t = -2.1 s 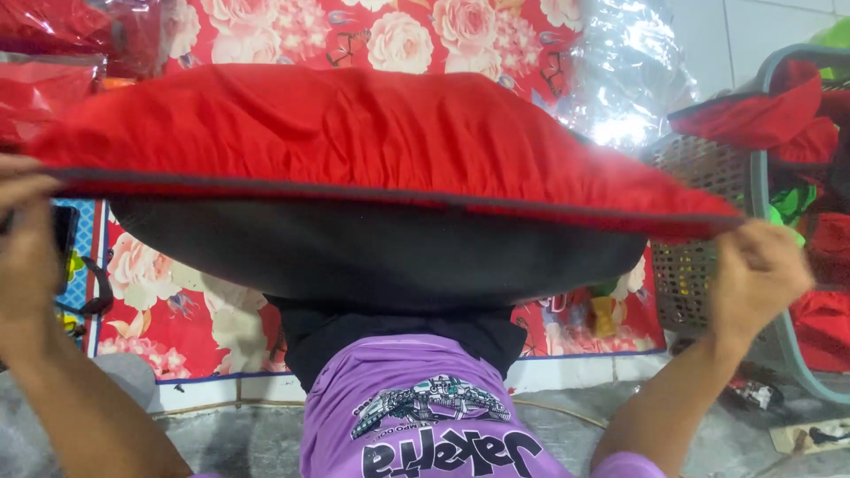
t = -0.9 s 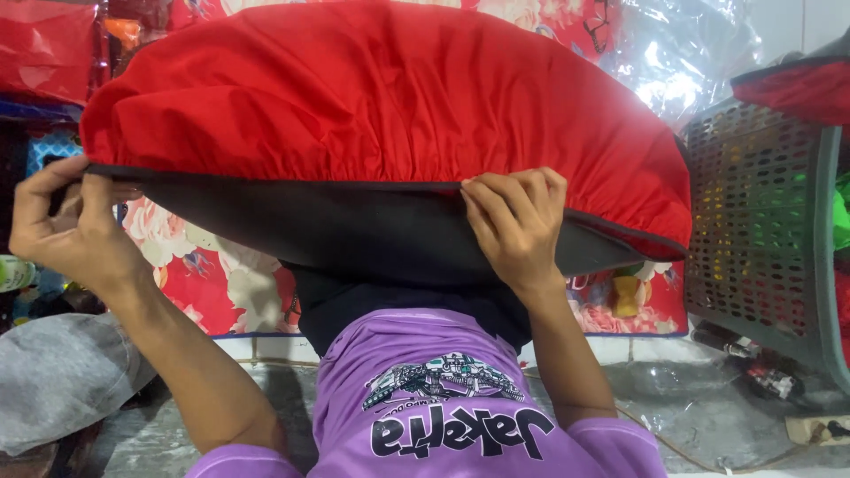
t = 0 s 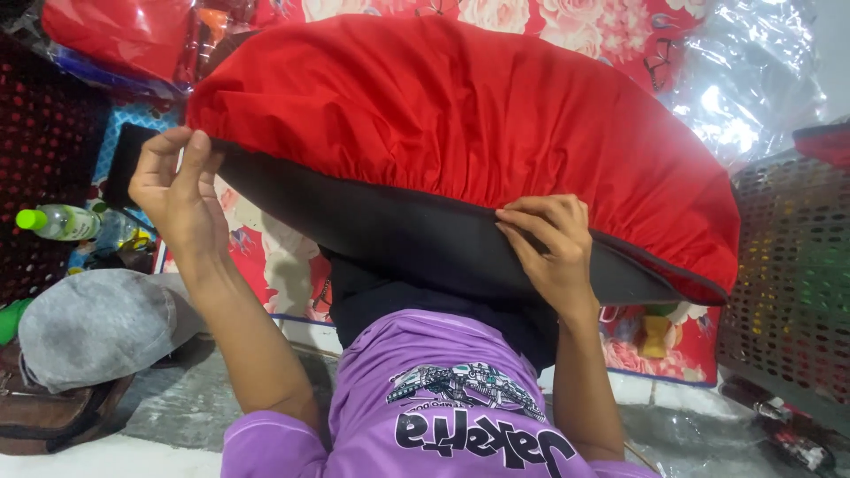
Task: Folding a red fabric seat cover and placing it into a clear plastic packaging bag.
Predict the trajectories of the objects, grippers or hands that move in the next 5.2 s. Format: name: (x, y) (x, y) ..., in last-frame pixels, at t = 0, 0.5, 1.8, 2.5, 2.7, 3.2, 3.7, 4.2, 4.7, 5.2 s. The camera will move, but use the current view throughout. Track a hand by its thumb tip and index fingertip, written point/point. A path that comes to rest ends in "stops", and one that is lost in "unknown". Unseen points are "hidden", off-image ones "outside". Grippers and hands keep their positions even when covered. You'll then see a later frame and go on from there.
red fabric seat cover with black trim: (458, 119) (456, 118) (456, 118) (453, 117) (455, 117) (474, 127) (498, 130) (501, 126) (521, 133) (531, 131)
left hand: (202, 133)/(191, 138) (184, 103)/(165, 110) (167, 78)/(199, 87) (178, 41)/(191, 76) (155, 69)/(190, 75) (191, 116)/(173, 103) (474, 227)/(478, 220) (511, 218)/(509, 220) stops
right hand: (499, 220)/(500, 215) (486, 222)/(488, 219) (484, 222)/(484, 216) (484, 220)/(484, 215) (486, 220)/(486, 214) (492, 223)/(493, 220) (667, 309)/(739, 281) (667, 326)/(702, 299) (713, 308)/(734, 323) (684, 295)/(694, 303)

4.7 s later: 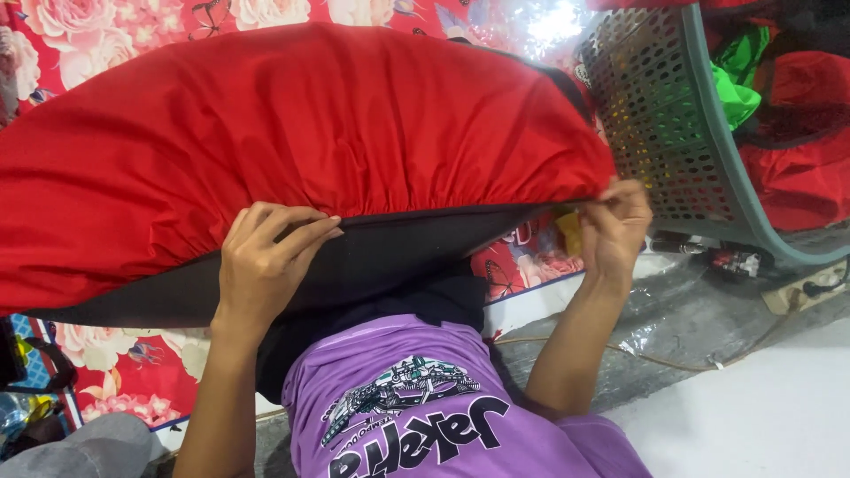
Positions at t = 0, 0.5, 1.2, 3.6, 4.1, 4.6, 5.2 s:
red fabric seat cover with black trim: (312, 130) (303, 130) (280, 136) (63, 205) (261, 136) (302, 137) (292, 148)
left hand: (331, 220)/(329, 222) (337, 220)/(332, 219) (339, 223)/(335, 223) outside (438, 209)/(472, 192) (243, 246)/(212, 240) (215, 247)/(204, 260)
right hand: (584, 197)/(605, 201) (538, 207)/(545, 212) (412, 226)/(412, 216) (435, 161)/(466, 121) (428, 128)/(443, 108) (486, 134)/(493, 120) (485, 190)/(500, 164)

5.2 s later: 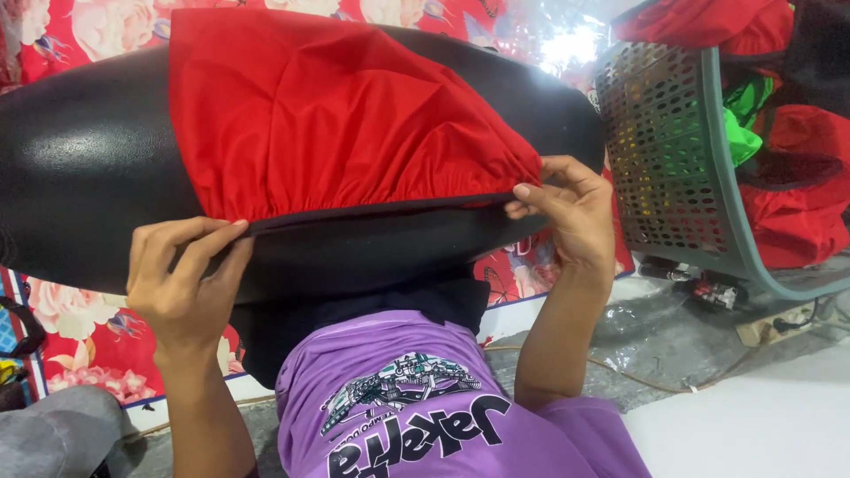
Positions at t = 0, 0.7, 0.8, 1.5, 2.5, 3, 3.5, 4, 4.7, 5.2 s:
red fabric seat cover with black trim: (339, 126) (337, 124) (340, 121) (335, 131) (338, 126) (333, 125) (333, 130) (328, 134) (327, 144) (331, 147)
left hand: (247, 215)/(238, 226) (243, 229)/(237, 222) (231, 217)/(221, 231) (235, 229)/(225, 227) (169, 63)/(160, 42) (205, 9)/(187, 26) outside/(128, 9) (239, 224)/(205, 236) (178, 32)/(150, 24) (320, 277)/(316, 230)
right hand: (515, 192)/(532, 169) (516, 188)/(534, 168) (523, 190)/(542, 172) (509, 205)/(527, 190) (506, 195)/(521, 191) (508, 194)/(519, 187) (504, 196)/(516, 187) (504, 195)/(511, 194) (372, 318)/(400, 268) (360, 328)/(375, 254)

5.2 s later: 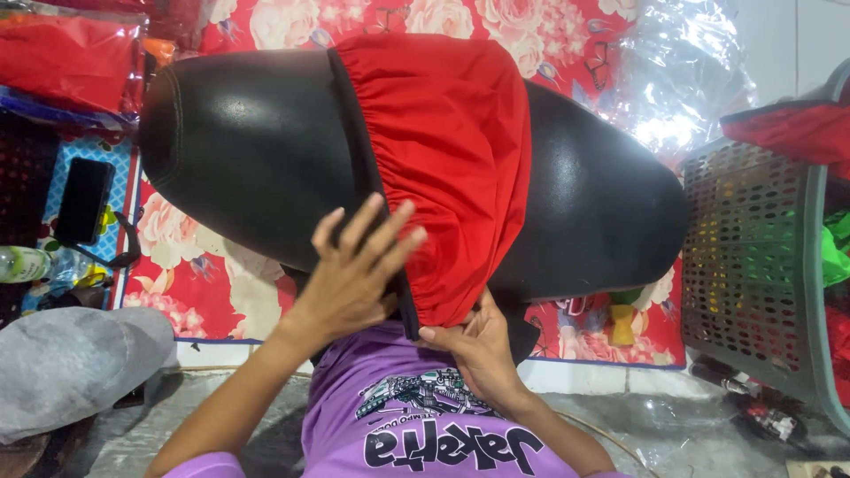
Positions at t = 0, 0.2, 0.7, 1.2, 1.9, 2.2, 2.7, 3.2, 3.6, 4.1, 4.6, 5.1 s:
left hand: (400, 275)/(421, 231) (429, 269)/(460, 260) (425, 270)/(447, 255) (443, 258)/(412, 247) (428, 199)/(407, 234) (431, 191)/(410, 220) (441, 216)/(419, 189) (456, 233)/(439, 177) (445, 235)/(433, 177) (443, 240)/(441, 192) (415, 269)/(442, 235) (409, 247)/(416, 232)
right hand: (423, 332)/(451, 270) (420, 335)/(448, 272) (445, 313)/(478, 269) (463, 225)/(459, 225) (457, 167)/(461, 204) (461, 163)/(456, 194) (449, 175)/(456, 188) (441, 178)/(450, 175) (419, 276)/(437, 211) (422, 286)/(445, 212) (427, 284)/(446, 210) (476, 273)/(461, 241)

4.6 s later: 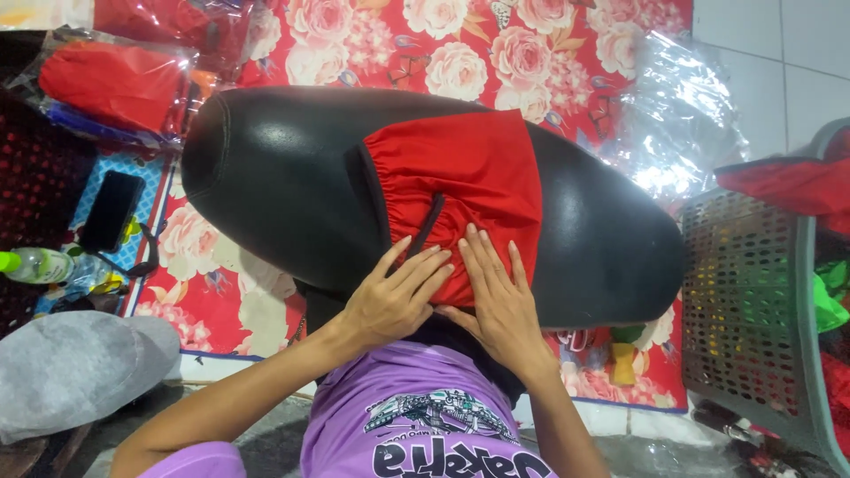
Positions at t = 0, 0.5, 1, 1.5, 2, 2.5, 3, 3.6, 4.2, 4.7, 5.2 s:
red fabric seat cover with black trim: (458, 202) (451, 204) (458, 241) (463, 238) (463, 237) (461, 236) (464, 236) (468, 232) (468, 232) (455, 230) (461, 234)
left hand: (427, 294)/(454, 263) (423, 272)/(431, 259) (415, 210)/(407, 214) (439, 177)/(409, 194) (438, 182)/(410, 186) (435, 174)/(406, 176) (430, 174)/(405, 182) (430, 176)/(407, 178) (486, 243)/(478, 183) (465, 234)/(454, 171) (458, 226)/(448, 171)
right hand: (436, 310)/(459, 241) (484, 302)/(472, 270) (519, 227)/(506, 248) (543, 212)/(527, 232) (526, 217)/(524, 230) (546, 203)/(531, 228) (541, 197)/(559, 211) (402, 264)/(433, 187) (406, 267)/(428, 200) (413, 271)/(449, 189) (464, 240)/(505, 186)

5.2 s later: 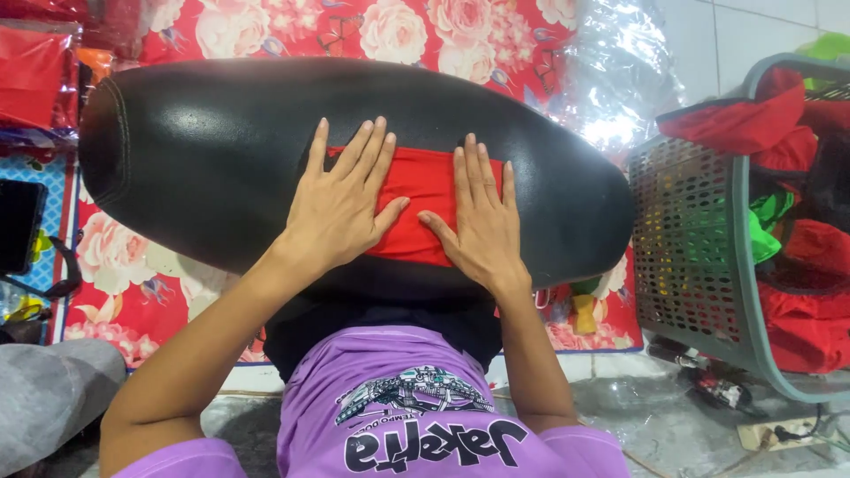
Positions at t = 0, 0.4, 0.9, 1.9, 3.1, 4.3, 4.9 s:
red fabric seat cover with black trim: (414, 206) (419, 207) (408, 205) (406, 206) (442, 194) (457, 173) (457, 176)
left hand: (409, 198)/(392, 139) (407, 198)/(390, 139) (400, 205)/(391, 142) (380, 178)/(368, 131) (377, 165)/(385, 152) (470, 262)/(471, 254) (436, 242)/(399, 210)
right hand: (418, 212)/(455, 150) (455, 196)/(488, 147) (355, 230)/(381, 151) (424, 211)/(458, 152) (437, 224)/(459, 207) (474, 233)/(461, 241) (485, 225)/(466, 226)

